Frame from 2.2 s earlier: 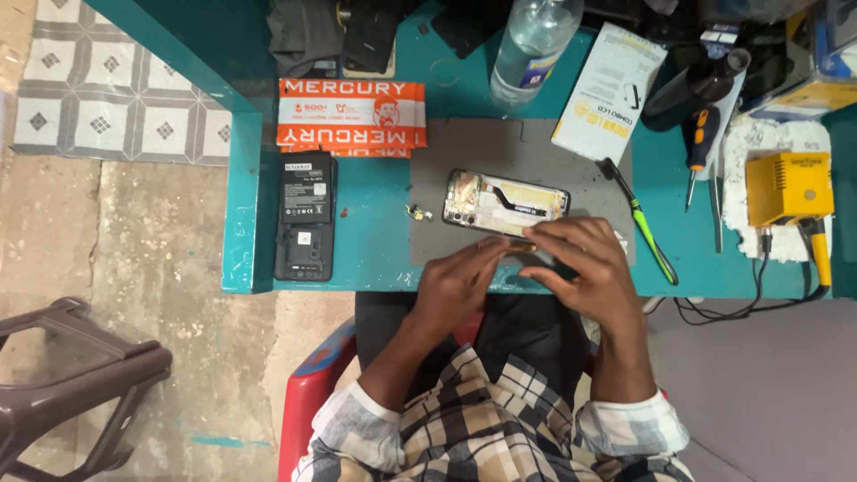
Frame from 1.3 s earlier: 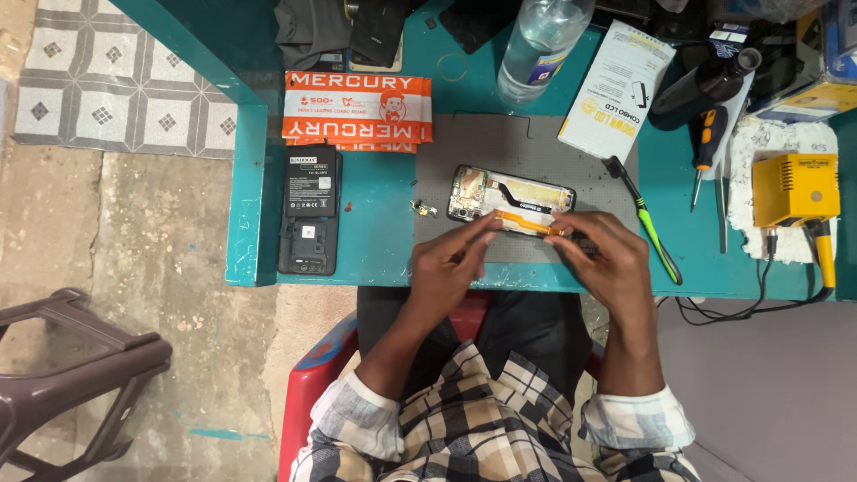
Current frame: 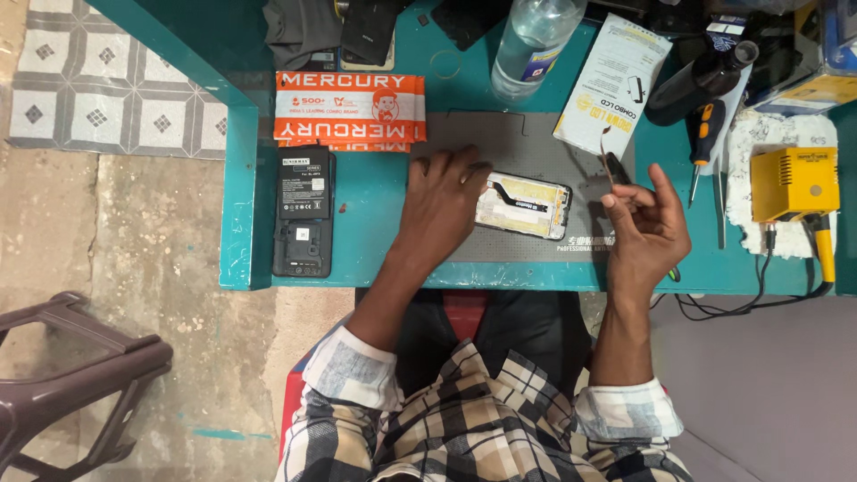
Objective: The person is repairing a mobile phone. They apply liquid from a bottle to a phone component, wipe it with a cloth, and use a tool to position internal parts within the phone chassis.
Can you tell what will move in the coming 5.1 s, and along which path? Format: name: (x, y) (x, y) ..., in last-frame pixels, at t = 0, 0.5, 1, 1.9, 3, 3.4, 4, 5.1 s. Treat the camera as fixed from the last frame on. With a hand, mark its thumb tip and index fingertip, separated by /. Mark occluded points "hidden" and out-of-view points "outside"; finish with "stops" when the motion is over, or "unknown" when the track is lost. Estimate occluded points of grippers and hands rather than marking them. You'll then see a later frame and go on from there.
orange flex cable: (607, 161) (606, 159) (604, 161) (599, 164) (508, 213) (510, 212) (514, 213) (519, 215)
left hand: (479, 188)/(487, 168) (474, 185)/(488, 171) (475, 183)/(488, 170) (464, 180)/(455, 169) (479, 192)/(464, 175) (479, 206)/(470, 175) stops
right hand: (606, 195)/(653, 165) (608, 195)/(652, 166) (606, 196)/(651, 166) (601, 197)/(638, 172) (543, 230)/(539, 216) (543, 228)/(540, 216) (551, 228)/(548, 217) (580, 221)/(575, 211)

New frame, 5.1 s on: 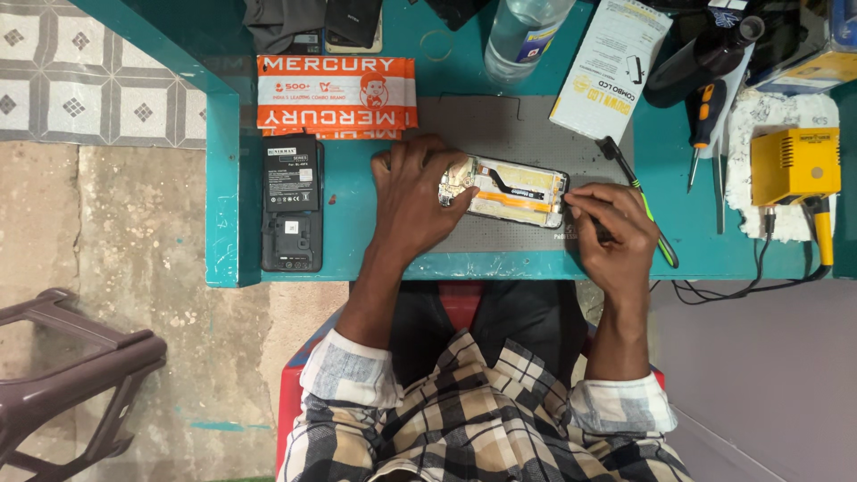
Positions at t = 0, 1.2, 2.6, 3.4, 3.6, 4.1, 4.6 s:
small green circuit board: hidden (420, 199) (509, 239) (521, 251) (522, 254) (525, 259) (519, 272)
left hand: (472, 194)/(461, 159) (406, 142)/(406, 132) (494, 254)/(490, 233) (512, 258)/(513, 234) (511, 260)/(514, 238) (509, 265)/(514, 245) (507, 267)/(512, 260)
right hand: (576, 206)/(571, 196) (636, 218)/(653, 203) (534, 247)/(539, 215) (541, 249)/(541, 236) (536, 259)/(541, 243) (539, 261)/(546, 246) (525, 293)/(533, 272)

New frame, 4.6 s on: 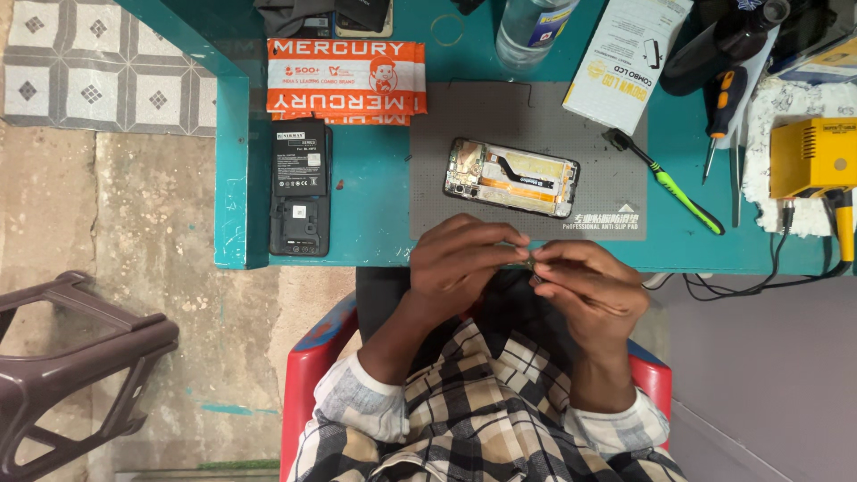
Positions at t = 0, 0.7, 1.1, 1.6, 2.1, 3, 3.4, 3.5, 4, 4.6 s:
small green circuit board: (528, 261) (530, 256) (529, 255) (537, 267) (573, 242) (571, 197) (569, 201) stops
left hand: (516, 256)/(521, 249) (508, 241)/(517, 228) (519, 254)/(526, 239) (529, 274)/(529, 271) (552, 253)/(551, 250) (532, 228)/(544, 202) stops
right hand: (534, 282)/(542, 262) (528, 277)/(541, 257) (526, 270)/(535, 250) (546, 268)/(557, 235) (566, 259)/(580, 216) (567, 225)/(571, 178) (565, 225)/(567, 194) stops

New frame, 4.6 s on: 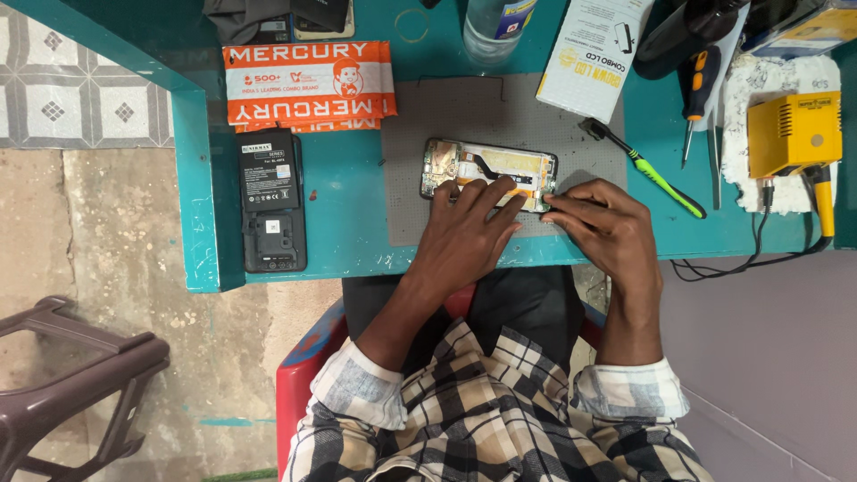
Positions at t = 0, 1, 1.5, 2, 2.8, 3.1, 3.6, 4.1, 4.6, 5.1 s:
small green circuit board: (545, 199) (549, 197) (549, 196) (551, 197) (561, 195) (562, 189) stops
left hand: (517, 230)/(520, 199) (517, 230)/(516, 199) (505, 215)/(505, 184) (420, 186)/(427, 165) (442, 184)/(446, 167) (449, 186)/(450, 167) (458, 189)/(456, 165) (455, 190)/(451, 162) (471, 196)/(451, 156) (476, 199)/(452, 157)
right hand: (546, 219)/(549, 193) (540, 222)/(555, 175) (536, 222)/(550, 171) (545, 217)/(556, 177) (554, 210)/(568, 174) (557, 204)/(572, 168) stops

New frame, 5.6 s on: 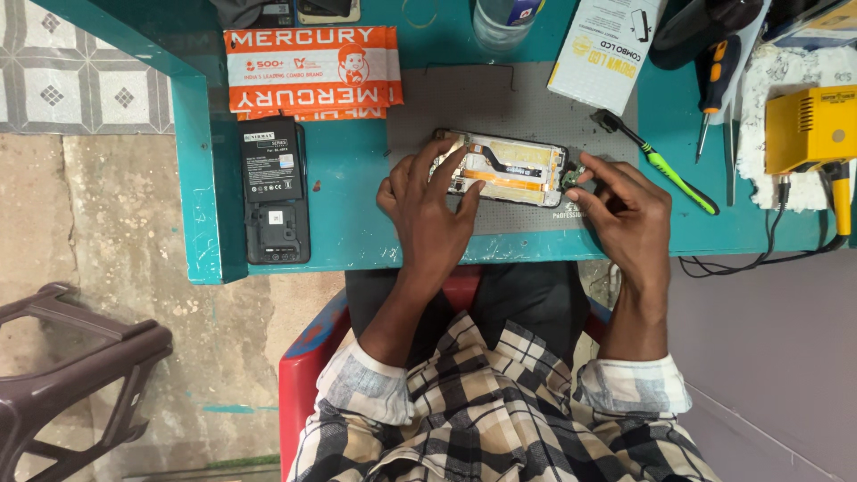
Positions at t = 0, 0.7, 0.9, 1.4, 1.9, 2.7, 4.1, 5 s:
small green circuit board: (572, 175) (559, 162) (559, 162) (559, 162) (560, 166) (597, 174) (561, 187) (556, 188)
right hand: (570, 196)/(581, 156) (558, 181)/(561, 138) (558, 182)/(561, 138) (551, 187)/(561, 142) (555, 186)/(571, 150) (598, 180)/(612, 156) (562, 189)/(565, 169) (557, 190)/(559, 171)

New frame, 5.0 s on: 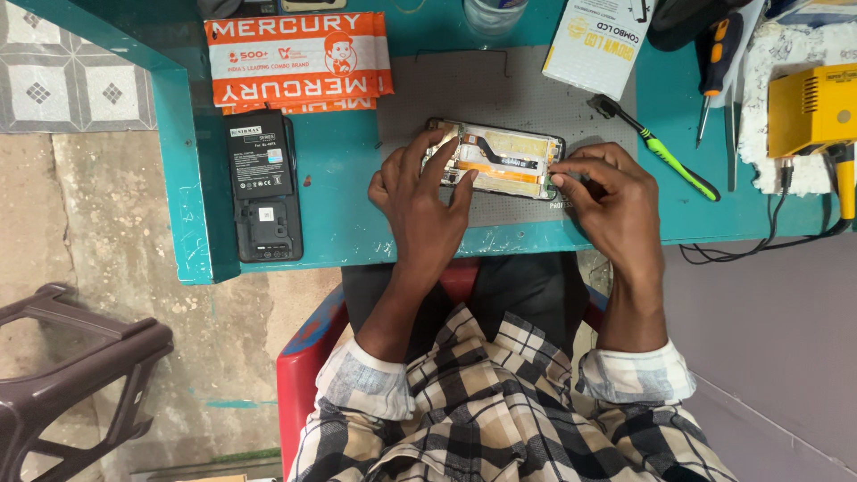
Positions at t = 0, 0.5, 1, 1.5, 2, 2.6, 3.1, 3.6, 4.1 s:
left hand: (472, 177)/(454, 141) (472, 176)/(453, 142) (470, 179)/(469, 153) (457, 191)/(445, 162) (466, 197)/(451, 163) (470, 199)/(463, 168) (475, 205)/(471, 174) stops
right hand: (553, 181)/(555, 162) (559, 190)/(554, 165) (556, 197)/(553, 174) (554, 199)/(555, 172) (552, 202)/(558, 173) (547, 207)/(557, 168) (542, 209)/(571, 155) (539, 210)/(557, 173) (542, 210)/(555, 174)

